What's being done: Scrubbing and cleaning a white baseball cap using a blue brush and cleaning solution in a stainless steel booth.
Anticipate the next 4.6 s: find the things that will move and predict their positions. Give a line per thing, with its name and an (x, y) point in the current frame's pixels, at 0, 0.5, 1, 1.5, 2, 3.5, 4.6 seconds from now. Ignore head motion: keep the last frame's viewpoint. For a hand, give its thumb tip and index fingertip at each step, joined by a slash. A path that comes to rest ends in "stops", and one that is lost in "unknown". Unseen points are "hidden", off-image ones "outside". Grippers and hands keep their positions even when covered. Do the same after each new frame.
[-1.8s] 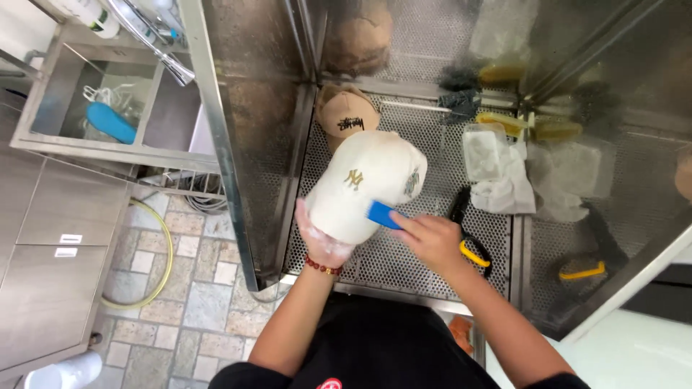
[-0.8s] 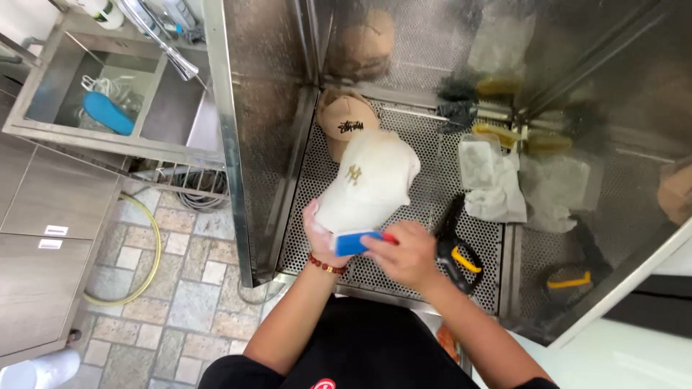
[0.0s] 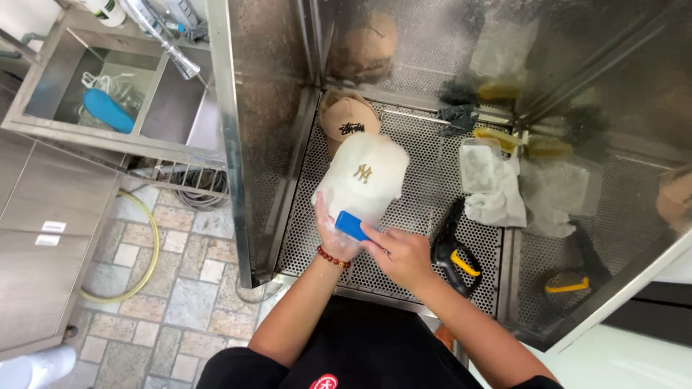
white baseball cap: (363, 178) (360, 188) (349, 189) (334, 188) (338, 188) (372, 181) (375, 177)
blue scrub brush with red handle: (351, 227) (362, 210) (358, 221) (351, 227) (344, 210) (346, 208) (358, 212)
left hand: (319, 194)/(351, 178) (325, 199)/(356, 184) (319, 202)/(344, 186) (333, 221)/(346, 201) (360, 251)/(352, 212) (340, 210)/(360, 194) (322, 182)/(356, 167)
right hand: (372, 237)/(370, 219) (371, 232)/(372, 211) (368, 240)/(369, 219) (356, 243)/(358, 219) (357, 229)/(356, 207) (361, 228)/(362, 205) (371, 234)/(371, 212)

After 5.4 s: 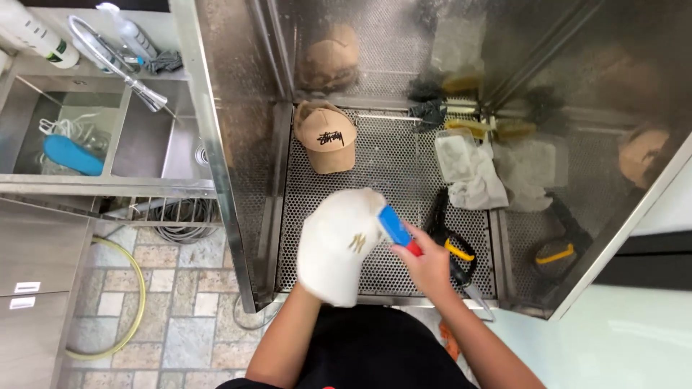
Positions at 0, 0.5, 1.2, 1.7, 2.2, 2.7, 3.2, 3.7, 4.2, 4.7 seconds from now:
white baseball cap: (341, 242) (350, 247) (335, 247) (325, 255) (328, 254) (327, 257) (328, 260) (325, 261) (334, 255) (331, 259)
blue scrub brush with red handle: (395, 227) (398, 218) (356, 223) (363, 210) (355, 216) (365, 208) (379, 201) (368, 219) (348, 231) (382, 209)
left hand: (326, 208)/(348, 199) (386, 224)/(381, 198) (368, 228)/(360, 202) (328, 224)/(338, 207) (334, 225)/(347, 204) (355, 230)/(352, 205) (335, 230)/(347, 210) (345, 233)/(348, 211) (376, 225)/(373, 210) (367, 231)/(359, 207)
right hand: (392, 248)/(405, 222) (400, 235)/(404, 210) (373, 235)/(373, 211) (374, 225)/(375, 203) (370, 232)/(370, 208) (373, 229)/(372, 207) (388, 220)/(385, 197) (385, 225)/(376, 209) (373, 230)/(363, 216) (398, 217)/(392, 201)

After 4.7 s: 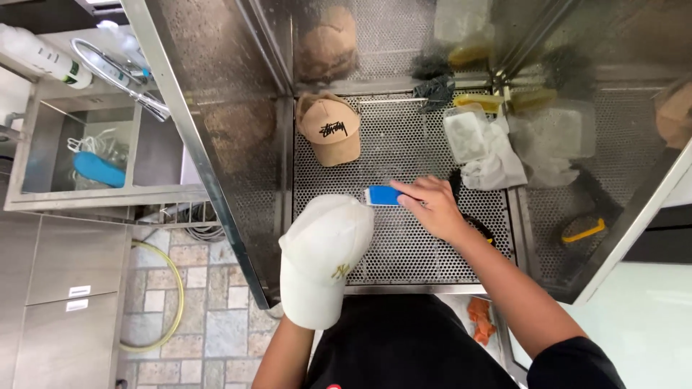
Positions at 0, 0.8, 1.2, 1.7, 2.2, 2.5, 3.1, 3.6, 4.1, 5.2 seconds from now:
white baseball cap: (324, 255) (329, 257) (337, 253) (336, 257) (339, 235) (338, 242) (340, 227) (348, 228) (357, 229) (342, 227)
blue scrub brush with red handle: (384, 196) (376, 229) (395, 202) (383, 214) (384, 186) (386, 186) (343, 251) (354, 247) (361, 235) (396, 192)
left hand: (359, 224)/(349, 199) (384, 222)/(379, 206) (368, 225)/(365, 200) (369, 221)/(364, 200) (341, 225)/(353, 203) (331, 246)/(341, 223) (329, 217)/(352, 199) (333, 215)/(359, 198) (339, 217)/(367, 202) (325, 252)/(348, 220)
right hand: (401, 202)/(394, 186) (390, 186)/(396, 190) (395, 179)/(402, 185) (394, 178)/(399, 181) (394, 165)/(405, 175) (397, 156)/(411, 168) (356, 205)/(365, 212) (369, 202)/(376, 207) (372, 197)/(385, 205) (408, 204)/(409, 183)

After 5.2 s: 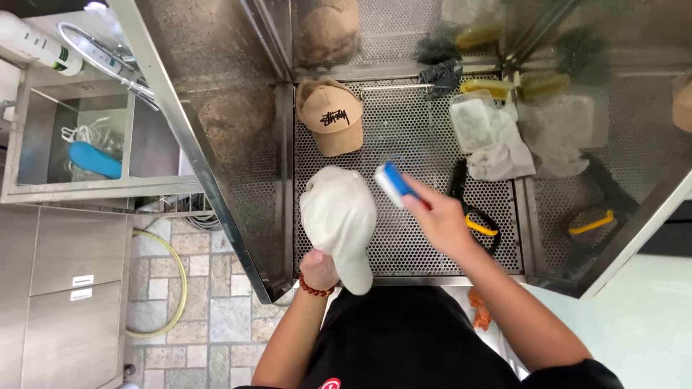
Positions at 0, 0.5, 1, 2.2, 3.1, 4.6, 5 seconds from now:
white baseball cap: (339, 221) (344, 209) (346, 207) (402, 223) (370, 210) (362, 226) (361, 225)
blue scrub brush with red handle: (395, 185) (339, 229) (356, 197) (443, 246) (464, 121) (361, 216) (401, 206)
left hand: (322, 247)/(345, 214) (310, 218)/(348, 199) (301, 209)/(350, 184) (348, 203)/(359, 198) (358, 232)/(367, 219) (354, 252)/(369, 205) (347, 243)/(356, 227)
right hand: (406, 197)/(408, 175) (363, 228)/(363, 200) (365, 223)/(366, 198) (437, 254)/(441, 242) (470, 130)/(477, 125) (380, 229)/(379, 203) (405, 222)/(412, 193)

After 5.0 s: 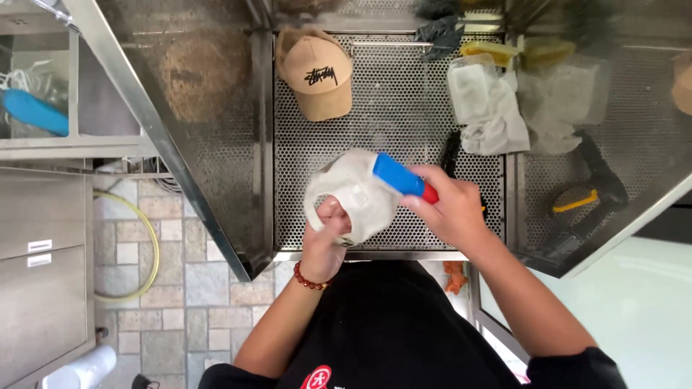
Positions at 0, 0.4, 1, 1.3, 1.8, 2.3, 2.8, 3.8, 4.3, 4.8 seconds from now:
white baseball cap: (353, 197) (353, 204) (362, 191) (360, 192) (364, 196) (366, 200) (359, 201) (361, 187) (347, 173) (339, 155)
blue scrub brush with red handle: (398, 177) (366, 214) (380, 162) (368, 179) (421, 134) (439, 189) (417, 191) (370, 172) (362, 155) (344, 160)
left hand: (336, 216)/(347, 198) (358, 213)/(362, 201) (360, 199)/(360, 188) (358, 195)/(355, 196) (353, 205)/(351, 195) (363, 205)/(354, 190) (372, 225)/(363, 224) (368, 201)/(359, 175) (346, 196)/(336, 145) (306, 163)/(321, 138)
right hand: (402, 196)/(411, 164) (386, 195)/(381, 174) (370, 159)/(399, 151) (372, 161)/(397, 151) (425, 118)/(441, 128) (451, 154)/(451, 172) (415, 157)/(442, 166) (382, 148)/(408, 152) (368, 157)/(391, 162) (351, 185)/(351, 157)

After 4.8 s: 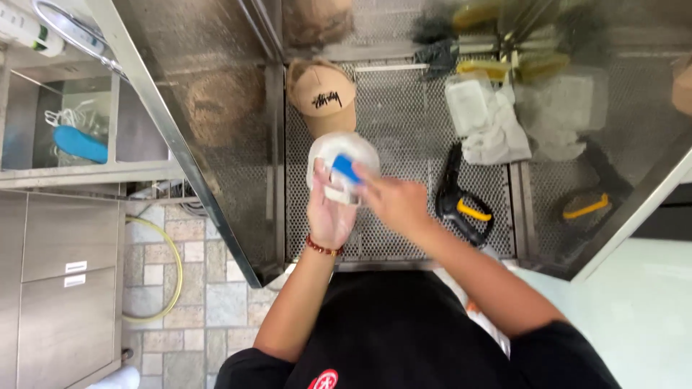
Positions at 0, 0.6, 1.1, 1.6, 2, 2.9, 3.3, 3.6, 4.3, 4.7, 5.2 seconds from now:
white baseball cap: (343, 166) (335, 160) (363, 175) (371, 198) (370, 220) (361, 188) (358, 189) (360, 193) (346, 195) (372, 203) (371, 210)
blue scrub brush with red handle: (347, 170) (354, 195) (394, 202) (405, 176) (409, 160) (405, 178) (410, 194) (419, 202) (392, 197) (399, 193) (387, 234)
left hand: (312, 174)/(326, 151) (288, 168)/(308, 144) (308, 174)/(329, 158) (383, 198)/(373, 176) (371, 195)/(372, 182) (365, 203)/(363, 182) (372, 226)/(364, 187) (376, 224)/(368, 195) (378, 220)/(376, 198) (380, 227)/(384, 214) (387, 230)/(385, 222)
right hand: (355, 193)/(353, 167) (365, 213)/(363, 188) (377, 212)/(397, 196) (392, 201)/(399, 196) (400, 196)/(399, 197) (392, 209)/(395, 206) (392, 218)/(396, 204) (396, 221)/(401, 209) (389, 216)/(399, 200) (387, 225)/(391, 206) (392, 223)/(395, 214)

